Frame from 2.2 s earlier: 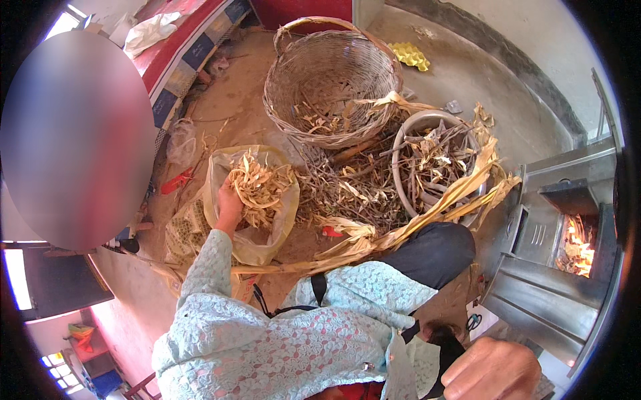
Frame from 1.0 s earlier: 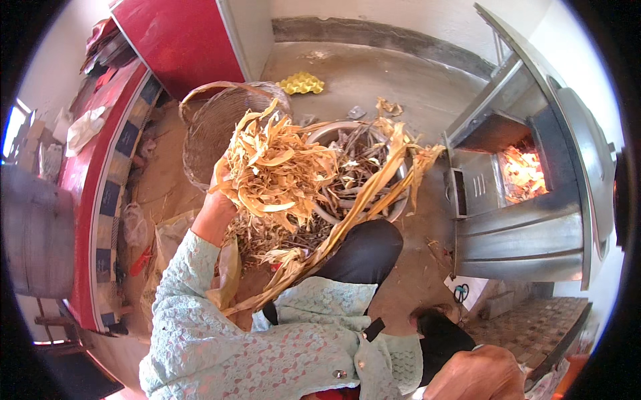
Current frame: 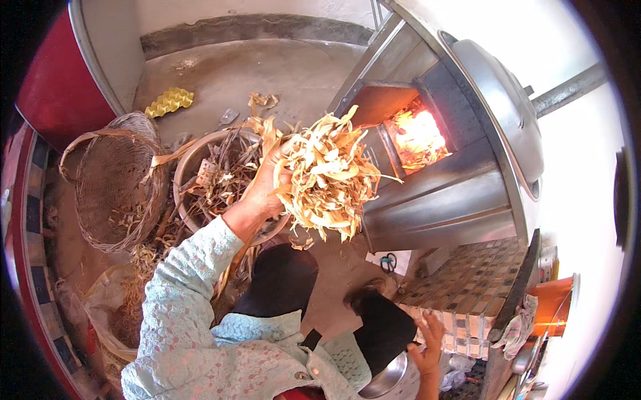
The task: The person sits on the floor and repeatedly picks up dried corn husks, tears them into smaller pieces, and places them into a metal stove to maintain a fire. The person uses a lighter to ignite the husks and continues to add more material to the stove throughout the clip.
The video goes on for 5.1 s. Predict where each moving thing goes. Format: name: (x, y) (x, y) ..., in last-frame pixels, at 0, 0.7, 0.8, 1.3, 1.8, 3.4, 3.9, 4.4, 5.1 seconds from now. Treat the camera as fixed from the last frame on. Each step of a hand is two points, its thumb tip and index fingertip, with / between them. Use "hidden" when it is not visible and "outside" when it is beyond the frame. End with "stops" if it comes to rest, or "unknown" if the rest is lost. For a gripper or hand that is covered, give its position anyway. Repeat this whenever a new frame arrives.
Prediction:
bunch of dried husks: (329, 175) (390, 150) (396, 150) (415, 137) (415, 140) (417, 144) (417, 143) (420, 141) (423, 139)
left hand: (295, 152)/(309, 146) (386, 152)/(385, 132) (393, 152)/(392, 132) (411, 148)/(412, 127) (413, 151)/(430, 139) (410, 151)/(432, 132) (416, 147)/(435, 129) (416, 145)/(436, 129) (426, 143)/(439, 130)
right hand: (407, 343)/(417, 321) (390, 339)/(394, 326) (390, 339)/(394, 326) (391, 338)/(394, 326) (391, 337)/(394, 327) (392, 340)/(395, 330) stops

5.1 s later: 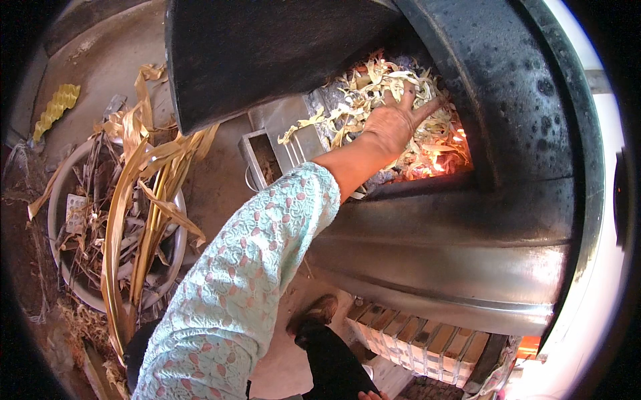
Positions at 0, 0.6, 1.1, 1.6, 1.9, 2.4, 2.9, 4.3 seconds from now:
left hand: (401, 123)/(426, 102) (405, 120)/(431, 102) (397, 128)/(423, 105) (397, 134)/(410, 122) (379, 131)/(390, 118) (362, 135)/(368, 109) (354, 135)/(341, 101) (397, 164)/(394, 126)

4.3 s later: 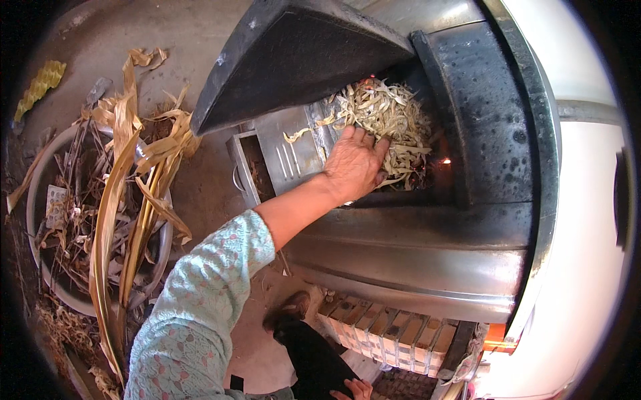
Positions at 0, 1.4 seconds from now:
left hand: (381, 176)/(381, 142) (378, 133)/(385, 116)

